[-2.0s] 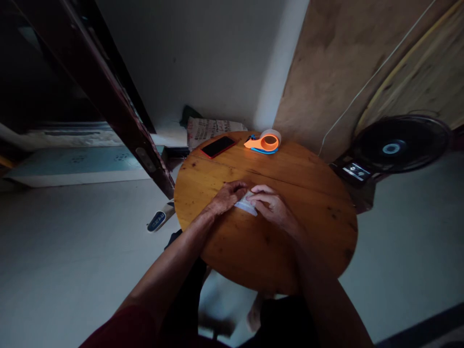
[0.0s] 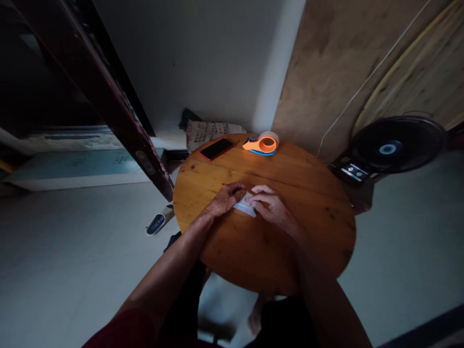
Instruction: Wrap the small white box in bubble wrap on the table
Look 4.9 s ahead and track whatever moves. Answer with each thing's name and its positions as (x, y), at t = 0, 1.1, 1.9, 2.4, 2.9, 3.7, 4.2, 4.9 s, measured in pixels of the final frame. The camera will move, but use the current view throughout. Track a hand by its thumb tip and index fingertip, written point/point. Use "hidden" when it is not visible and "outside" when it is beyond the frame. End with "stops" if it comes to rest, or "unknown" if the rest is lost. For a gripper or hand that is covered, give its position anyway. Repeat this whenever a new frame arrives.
right hand: (255, 201)/(249, 203) (255, 201)/(249, 202) (254, 200)/(248, 202) (255, 200)/(249, 200) (254, 201)/(249, 201) (250, 200)/(249, 184) (249, 206)/(248, 189) (253, 197)/(248, 199)

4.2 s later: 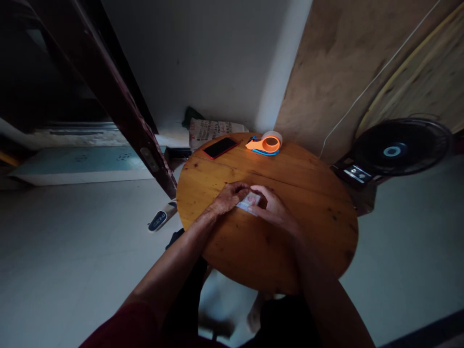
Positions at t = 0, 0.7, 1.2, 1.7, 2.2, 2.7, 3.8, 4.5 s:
right hand: (252, 206)/(251, 189) (256, 196)/(251, 198) (257, 197)/(254, 197) (257, 198)/(256, 195) (261, 195)/(256, 198) (259, 197)/(254, 196) (252, 200)/(249, 198) (264, 191)/(260, 193)

